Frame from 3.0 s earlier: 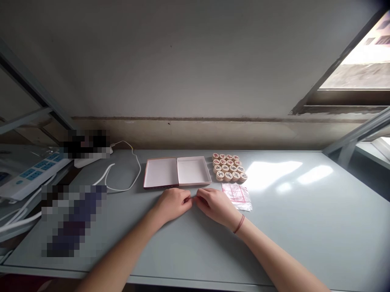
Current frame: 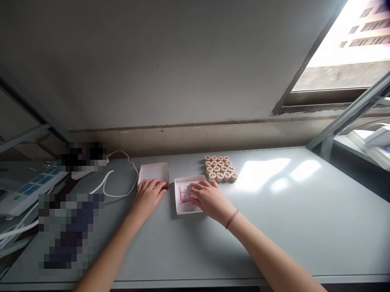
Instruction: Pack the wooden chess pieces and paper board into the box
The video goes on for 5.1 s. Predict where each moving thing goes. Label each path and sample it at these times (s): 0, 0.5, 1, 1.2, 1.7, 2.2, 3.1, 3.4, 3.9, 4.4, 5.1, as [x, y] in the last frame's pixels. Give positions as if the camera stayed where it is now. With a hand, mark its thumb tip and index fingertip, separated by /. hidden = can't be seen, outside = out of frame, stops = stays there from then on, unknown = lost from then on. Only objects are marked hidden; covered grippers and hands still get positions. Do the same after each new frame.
white box base: [191, 195] [194, 197] [191, 202] [191, 202] [191, 202] [192, 203] stops
folded paper chessboard: [190, 194] [186, 203] stops
round wooden chess piece: [207, 158] [205, 159] [183, 174] [186, 178] [189, 183] [180, 187] hidden hidden hidden hidden hidden
round wooden chess piece: [213, 158] [213, 158] [213, 158] [213, 158] [213, 158] [213, 158] [213, 157] [210, 152] [190, 180] [193, 184] [185, 188]
left hand: [163, 189]/[166, 185] [177, 180]/[178, 184] [183, 182]/[185, 171] [184, 183]/[187, 175] [179, 190]/[180, 186] [177, 193]/[181, 185] [179, 190]/[183, 189] [184, 191]/[185, 179] [189, 187]/[192, 177] [186, 192]/[187, 190] [185, 194]/[187, 183]
right hand: [192, 199]/[188, 195] [205, 161]/[203, 161] [180, 177]/[180, 172] [185, 179]/[187, 174] [188, 184]/[188, 179] [183, 190]/[182, 191] [212, 162]/[210, 157] [209, 155]/[207, 152] [188, 180]/[190, 179] [190, 186]/[191, 184] [200, 173]/[199, 171]

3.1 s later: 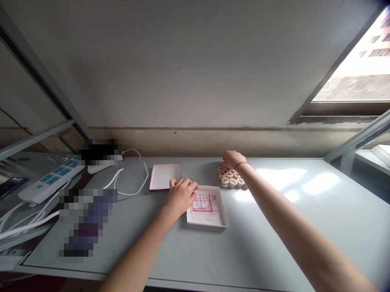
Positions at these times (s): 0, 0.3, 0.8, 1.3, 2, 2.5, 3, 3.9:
round wooden chess piece: [226, 161] [224, 156] [207, 183] [208, 187] [198, 191] stops
round wooden chess piece: [234, 163] [234, 163] [234, 163] [234, 163] [234, 163] [233, 162] [206, 183] [212, 190]
left hand: [192, 191]/[196, 191] [198, 193]/[199, 181] [204, 189]/[208, 180] [199, 195]/[200, 193] [198, 196]/[200, 185] [199, 195]/[202, 191] [206, 191]/[207, 176] [205, 198]/[207, 186]
right hand: [225, 167]/[223, 161] [223, 159]/[221, 156] [205, 182]/[205, 181] [205, 188]/[205, 187] [214, 176]/[214, 174] [232, 167]/[230, 163] [204, 186]/[203, 183] [214, 195]/[208, 191]

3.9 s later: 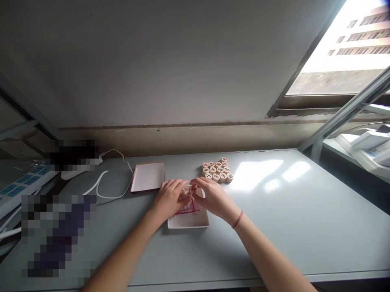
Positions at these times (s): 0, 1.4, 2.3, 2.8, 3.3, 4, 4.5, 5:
round wooden chess piece: [224, 160] [225, 158] [208, 177] [196, 190] stops
round wooden chess piece: [205, 165] [205, 165] [205, 165] [205, 165] [205, 165] [203, 165] [181, 182] [194, 183]
left hand: [188, 196]/[190, 184] [190, 195]/[192, 188] [196, 195]/[198, 194] [186, 193]/[190, 186] [179, 194]/[183, 182] [173, 188]/[178, 183] [182, 188]/[183, 178] [171, 206]/[174, 205]
right hand: [196, 192]/[190, 189] [225, 158]/[227, 157] [207, 175]/[208, 175] [199, 194]/[196, 196] [198, 183]/[199, 182] [202, 165]/[200, 164] [179, 183]/[181, 180] [193, 183]/[194, 182]

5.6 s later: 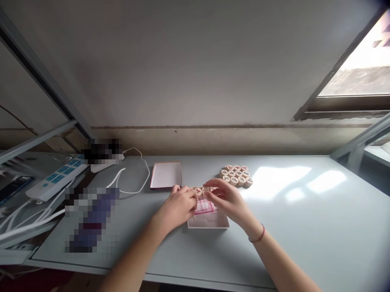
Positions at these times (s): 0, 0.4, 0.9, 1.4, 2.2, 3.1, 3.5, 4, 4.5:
round wooden chess piece: [207, 191] [194, 203] [191, 199] stops
round wooden chess piece: [230, 167] [230, 167] [230, 167] [223, 173] [204, 188] [214, 188] [200, 197] [198, 193] [198, 193]
left hand: [192, 206]/[193, 212] [181, 187]/[188, 184] [184, 188]/[193, 189] [185, 187]/[193, 188] [204, 193]/[206, 181] [200, 203]/[201, 203] [201, 208]/[200, 188] [198, 205]/[201, 189] [197, 206]/[202, 187]
right hand: [205, 192]/[205, 188] [198, 207]/[193, 208] [197, 204]/[192, 201] [225, 166]/[225, 163] [203, 187]/[202, 183] [211, 190]/[208, 188] [202, 203]/[200, 205] [219, 181]/[218, 180] [233, 169]/[233, 168]

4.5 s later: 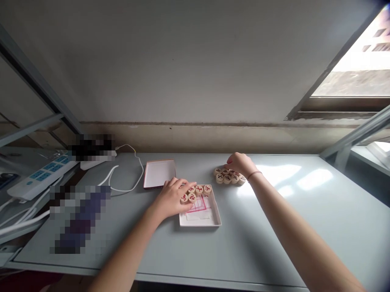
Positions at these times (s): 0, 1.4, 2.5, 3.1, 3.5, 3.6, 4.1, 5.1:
white box base: [199, 207] [199, 208] [197, 202] [196, 197] stops
round wooden chess piece: [230, 164] [206, 186] [199, 191] [197, 189] stops
round wooden chess piece: [238, 167] [238, 167] [238, 167] [238, 167] [238, 166] [238, 166] [220, 160] [210, 180]
left hand: [190, 204]/[196, 186] [199, 200]/[201, 200] [195, 195]/[196, 183] [196, 193]/[195, 180] [199, 197]/[196, 179] [197, 190]/[194, 174] [193, 172]/[196, 161] [205, 193]/[205, 193]
right hand: [227, 167]/[227, 166] [206, 188]/[204, 181] [202, 194]/[199, 193] [200, 192]/[202, 192] [231, 161]/[237, 161] [231, 163]/[239, 164] [217, 160]/[219, 157] [210, 182]/[211, 179]

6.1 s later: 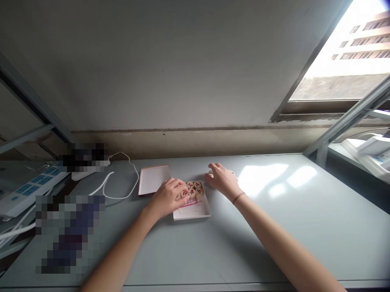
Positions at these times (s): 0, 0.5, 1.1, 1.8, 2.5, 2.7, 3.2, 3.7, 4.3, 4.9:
round wooden chess piece: [211, 173] [196, 182] [193, 190] [184, 202] [178, 204] [178, 203] [177, 201] hidden hidden hidden
round wooden chess piece: [218, 174] [218, 174] [218, 174] [218, 174] [218, 174] [218, 174] [217, 173] [217, 172] [189, 191] [196, 189]
left hand: [188, 195]/[188, 195] [191, 195]/[192, 179] [176, 204]/[180, 202] [177, 203]/[179, 207] [171, 201]/[170, 207] [171, 201]/[169, 208] [174, 194]/[173, 201] [177, 193]/[178, 200] [190, 196]/[193, 187] [191, 207]/[192, 210]
right hand: [210, 174]/[209, 171] [197, 183]/[195, 179] [191, 193]/[191, 189] [186, 208]/[180, 202] [183, 207]/[180, 208] [183, 204]/[182, 207] [215, 172]/[215, 171] [215, 173]/[216, 170] [188, 190]/[188, 188] [196, 187]/[195, 189]

